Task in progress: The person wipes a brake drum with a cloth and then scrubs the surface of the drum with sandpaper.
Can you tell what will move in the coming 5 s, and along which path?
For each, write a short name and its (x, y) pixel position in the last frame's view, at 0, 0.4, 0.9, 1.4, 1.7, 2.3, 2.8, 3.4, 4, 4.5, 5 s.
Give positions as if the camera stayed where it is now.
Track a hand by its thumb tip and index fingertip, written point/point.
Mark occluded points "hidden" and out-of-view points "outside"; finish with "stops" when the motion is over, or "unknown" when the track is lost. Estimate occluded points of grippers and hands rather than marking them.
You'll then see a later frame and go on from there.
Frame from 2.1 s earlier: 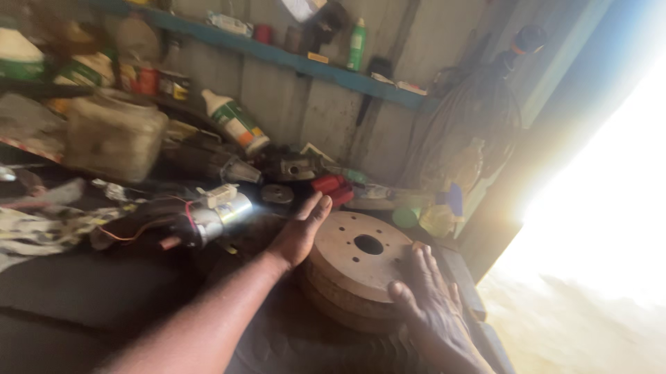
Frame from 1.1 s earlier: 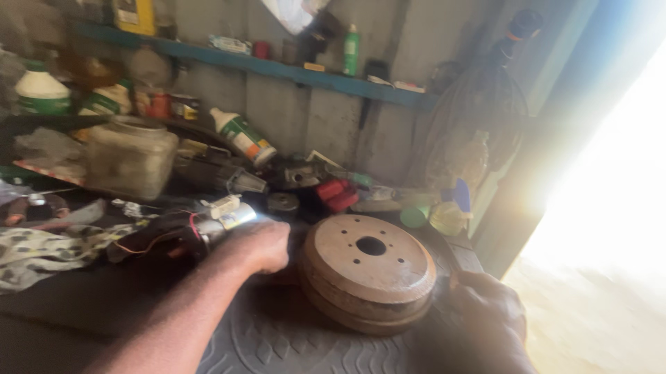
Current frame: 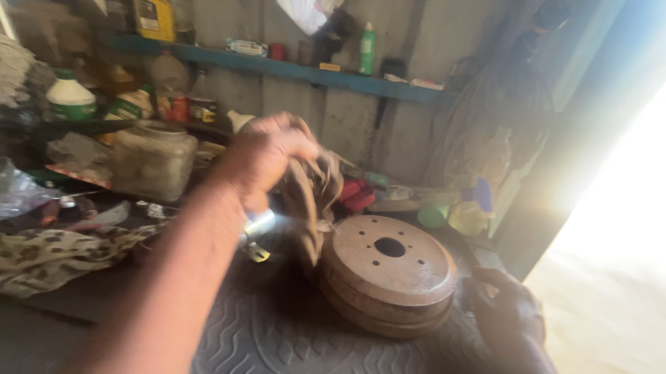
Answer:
brown rag: (310, 203) (411, 271) (430, 284) (439, 300) (357, 267) (461, 293) (398, 236) (409, 274) (352, 234) (305, 256) (323, 294)
left hand: (302, 154)/(300, 148) (435, 263)/(438, 250) (417, 285)/(412, 257) (448, 267)/(421, 267) (448, 321)/(457, 293) (467, 272)/(466, 276) (404, 221)/(401, 224) (411, 264)/(412, 245) (376, 219)/(371, 221) (350, 216)/(332, 222) (411, 316)/(422, 295)
right hand: (472, 284)/(479, 272) (472, 281)/(480, 270) (464, 259)/(463, 243) (491, 256)/(491, 256) (500, 264)/(499, 262) (501, 269)/(497, 266) (435, 282)/(450, 252) (452, 267)/(456, 249) (441, 275)/(448, 248) (431, 274)/(446, 246) (439, 269)/(442, 249)

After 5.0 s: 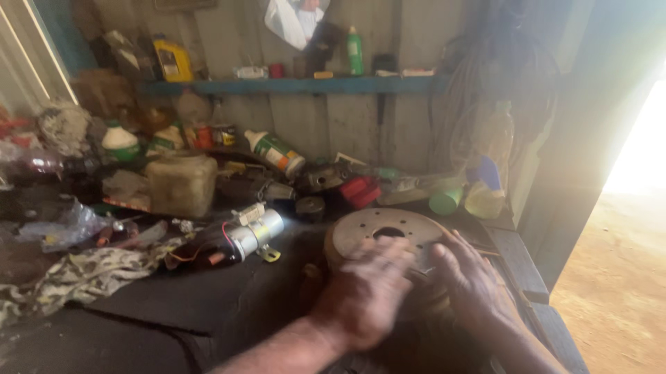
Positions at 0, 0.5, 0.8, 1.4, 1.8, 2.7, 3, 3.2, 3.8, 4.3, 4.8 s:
brown rag: (323, 283) (412, 298) (324, 206) (370, 217) (403, 210) (364, 232) (362, 242) (420, 286) (345, 255) (348, 224) (420, 217)
left hand: (407, 297)/(418, 275) (396, 277)/(406, 260) (324, 216)/(326, 215) (360, 212)/(356, 214) (390, 211)/(384, 216) (466, 264)/(477, 262) (434, 301)/(439, 299) (398, 310)/(409, 295) (330, 248)/(341, 246) (351, 217)/(349, 218) (422, 212)/(416, 214)
right hand: (440, 249)/(450, 231) (454, 245)/(442, 243) (439, 248)/(451, 232) (431, 257)/(444, 230) (427, 258)/(446, 232) (469, 232)/(499, 207) (478, 231)/(509, 207) (465, 239)/(483, 210) (418, 268)/(445, 232) (413, 271)/(445, 233) (409, 268)/(449, 229)

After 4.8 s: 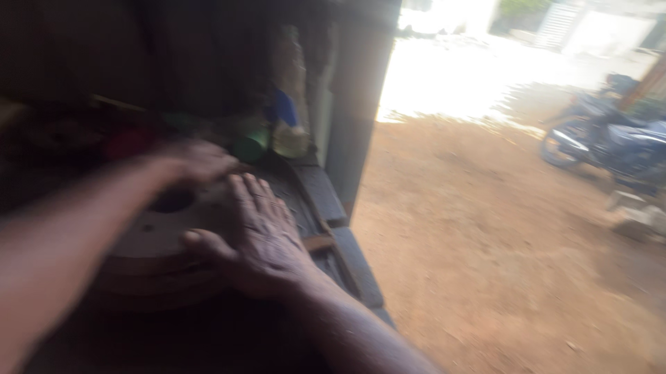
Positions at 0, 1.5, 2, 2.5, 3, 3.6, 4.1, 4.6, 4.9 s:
brown rag: (224, 166) (72, 222) (130, 187) outside (153, 180) outside outside stops
left hand: (223, 160)/(219, 164) (239, 218)/(268, 189) (130, 175)/(132, 189) (194, 261)/(211, 242) (155, 168)/(150, 176) outside outside outside outside
right hand: (187, 236)/(240, 174) (230, 196)/(273, 160) (226, 194)/(274, 155) (206, 208)/(250, 156) (209, 206)/(263, 157) (128, 258)/(162, 178) outside/(46, 277) (230, 176)/(147, 183) (310, 145)/(217, 165)

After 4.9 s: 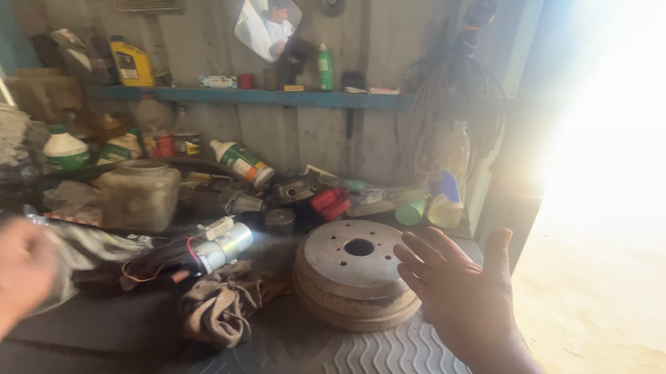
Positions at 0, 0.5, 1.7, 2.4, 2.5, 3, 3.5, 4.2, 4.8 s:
spotted camouflage cloth: (78, 255) (389, 255) (387, 297) (402, 290) (399, 289) (384, 271) (392, 247) (428, 243) (441, 287)
left hand: (56, 235)/(55, 244) (393, 205)/(403, 180) (331, 186)/(350, 203) (388, 215)/(392, 230) (383, 209)/(385, 224) (359, 163)/(363, 172) (363, 215)/(408, 217) (375, 231)/(418, 237) (411, 254)/(422, 255)
right hand: (507, 225)/(419, 228) (481, 238)/(409, 238) (443, 245)/(431, 248) (447, 242)/(453, 238) (432, 244)/(457, 233) (410, 264)/(411, 244) (373, 286)/(388, 250) (364, 229)/(375, 213) (455, 248)/(434, 243)

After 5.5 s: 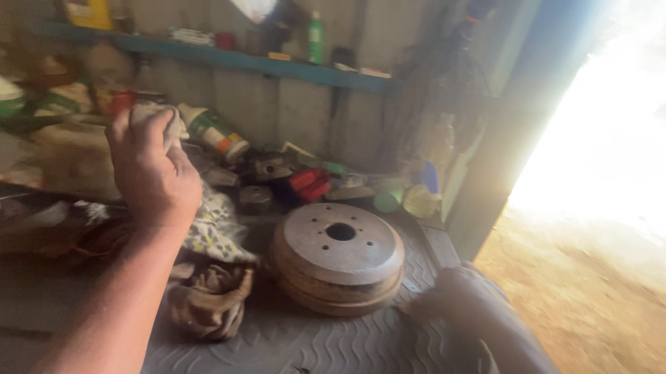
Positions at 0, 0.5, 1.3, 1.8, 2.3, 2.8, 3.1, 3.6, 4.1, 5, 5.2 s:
spotted camouflage cloth: (203, 208) (210, 221) stops
folded brown sandpaper: (416, 306) (400, 308) (410, 235) (405, 224) (385, 248) (386, 256) (399, 235) (380, 242) (361, 228) (343, 220) (344, 222)
left hand: (177, 150)/(176, 127) (303, 215)/(295, 196) (299, 221)/(295, 213) (306, 216)/(302, 208) (307, 219)/(301, 209) (306, 221)/(300, 211) (306, 221)/(300, 211) (305, 218)/(299, 208) (335, 219)/(330, 214) (345, 230)/(349, 240) (347, 235)/(350, 241)
right hand: (407, 311)/(445, 317) (407, 309)/(431, 308) (418, 232)/(412, 222) (421, 247)/(418, 228) (415, 254)/(404, 241) (401, 259)/(406, 243) (425, 258)/(412, 233) (410, 250)/(406, 238) (395, 248)/(388, 236) (362, 248)/(362, 236) (360, 248)/(360, 238)

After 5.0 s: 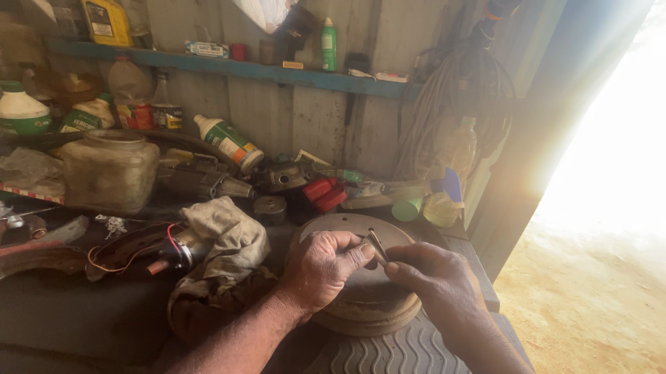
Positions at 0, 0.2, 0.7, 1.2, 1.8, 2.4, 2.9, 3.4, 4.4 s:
folded brown sandpaper: (378, 247) (379, 250) (391, 262) (390, 269) (385, 264) (384, 252) (385, 255) (387, 256) (386, 241)
left hand: (372, 248)/(375, 258) (374, 254)/(376, 259) (370, 252)/(376, 256) (363, 251)/(367, 250) (369, 245)/(369, 241) (361, 228)/(369, 254) (375, 245)/(382, 253) (377, 245)/(390, 249) (376, 251)/(396, 250)
right hand: (390, 267)/(389, 253) (388, 267)/(386, 255) (402, 258)/(396, 256) (409, 261)/(410, 249) (396, 262)/(400, 252) (414, 253)/(409, 247) (408, 253)/(414, 235) (411, 253)/(410, 242) (386, 262)/(396, 229)

